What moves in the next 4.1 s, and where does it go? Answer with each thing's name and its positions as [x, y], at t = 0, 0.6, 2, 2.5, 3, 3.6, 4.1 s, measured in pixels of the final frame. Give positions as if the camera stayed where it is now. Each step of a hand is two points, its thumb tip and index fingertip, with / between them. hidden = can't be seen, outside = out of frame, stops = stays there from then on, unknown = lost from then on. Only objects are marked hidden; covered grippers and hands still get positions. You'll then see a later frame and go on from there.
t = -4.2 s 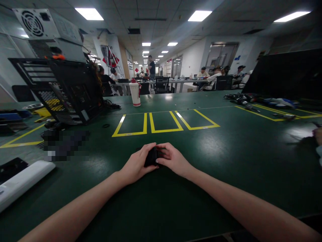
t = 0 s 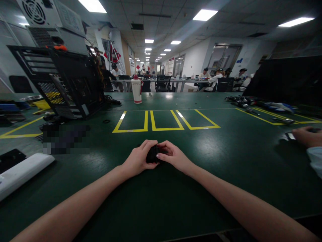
small black cylindrical part: [152, 154] [153, 154] [152, 154] [152, 152] [152, 148] stops
left hand: [156, 163]/[159, 143] [156, 163]/[159, 143] [156, 163]/[159, 143] [155, 160]/[159, 141] [153, 157]/[159, 138] stops
right hand: [159, 157]/[157, 148] [159, 159]/[158, 149] [159, 156]/[157, 147] [158, 152]/[157, 144] stops

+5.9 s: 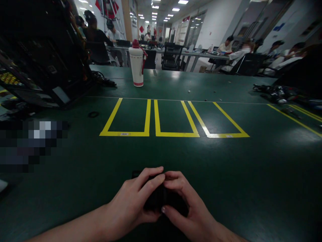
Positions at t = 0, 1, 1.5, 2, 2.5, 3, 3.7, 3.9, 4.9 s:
right hand: [169, 207]/[164, 189] [169, 207]/[163, 189] [168, 207]/[162, 187] [167, 206]/[162, 184] [167, 205]/[162, 183] [168, 204]/[162, 184] [167, 209]/[163, 189] [168, 205]/[163, 190] [167, 216]/[162, 199]

